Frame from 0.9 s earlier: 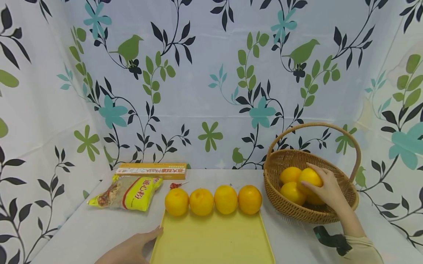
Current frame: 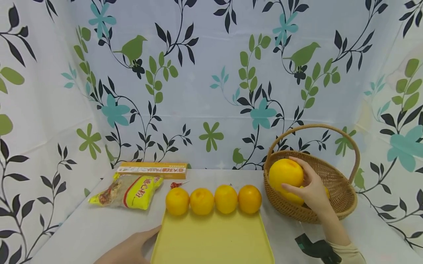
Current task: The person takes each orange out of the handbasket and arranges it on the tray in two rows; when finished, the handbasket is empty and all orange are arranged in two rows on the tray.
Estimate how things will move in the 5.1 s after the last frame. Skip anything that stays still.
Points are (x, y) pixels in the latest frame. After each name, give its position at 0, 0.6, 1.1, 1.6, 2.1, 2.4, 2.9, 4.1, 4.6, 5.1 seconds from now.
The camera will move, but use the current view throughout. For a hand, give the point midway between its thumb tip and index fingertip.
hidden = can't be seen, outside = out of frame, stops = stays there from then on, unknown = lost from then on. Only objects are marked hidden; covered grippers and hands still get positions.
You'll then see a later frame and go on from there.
orange: (286, 177) (217, 200) (175, 236) (169, 250) (166, 251) stops
orange: (295, 198) (295, 198) (295, 198) (295, 198) (295, 198) (295, 198) (295, 198) (293, 193) (292, 193) (295, 183)
left hand: (161, 243) (162, 244) (161, 245) (161, 244) (161, 244) (162, 243) (162, 243) (170, 243) (168, 243) (164, 243)
right hand: (284, 172) (216, 196) (173, 231) (167, 244) (166, 248) (169, 244) (193, 205) (289, 187) (288, 188) (288, 175)

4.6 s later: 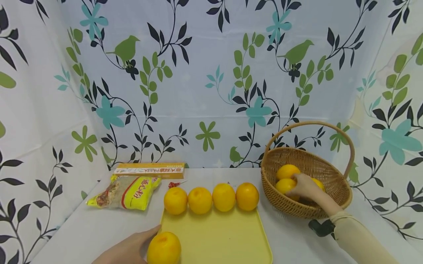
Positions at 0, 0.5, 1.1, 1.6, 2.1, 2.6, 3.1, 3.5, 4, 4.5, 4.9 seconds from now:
orange: (288, 189) (290, 180) (282, 178) (251, 196) (213, 231) (201, 250) stops
right hand: (284, 185) (284, 173) (278, 172) (248, 190) (210, 224) (198, 241) (198, 243) (199, 241) (209, 225) (246, 189) (287, 154)

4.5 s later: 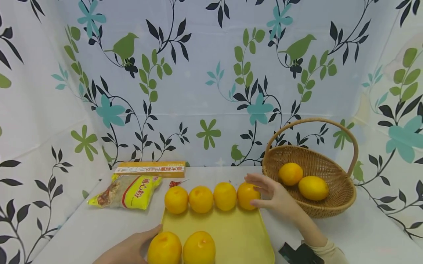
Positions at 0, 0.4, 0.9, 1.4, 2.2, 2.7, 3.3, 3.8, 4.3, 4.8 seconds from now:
orange: (313, 188) (313, 188) (313, 188) (313, 188) (315, 184) (314, 168) (296, 176) (258, 215) (236, 244) (234, 248)
right hand: (247, 188) (289, 152) (304, 141) (313, 174) (309, 174) (308, 160) (292, 169) (251, 209) (230, 236) (233, 240)

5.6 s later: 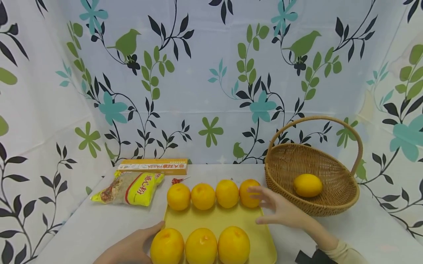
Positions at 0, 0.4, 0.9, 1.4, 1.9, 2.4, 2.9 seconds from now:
orange: (308, 186) (308, 186) (308, 186) (300, 182) (303, 174) (291, 153) hidden
right hand: (249, 203) (274, 144) (297, 164) (300, 173) (296, 168) (293, 151) unknown

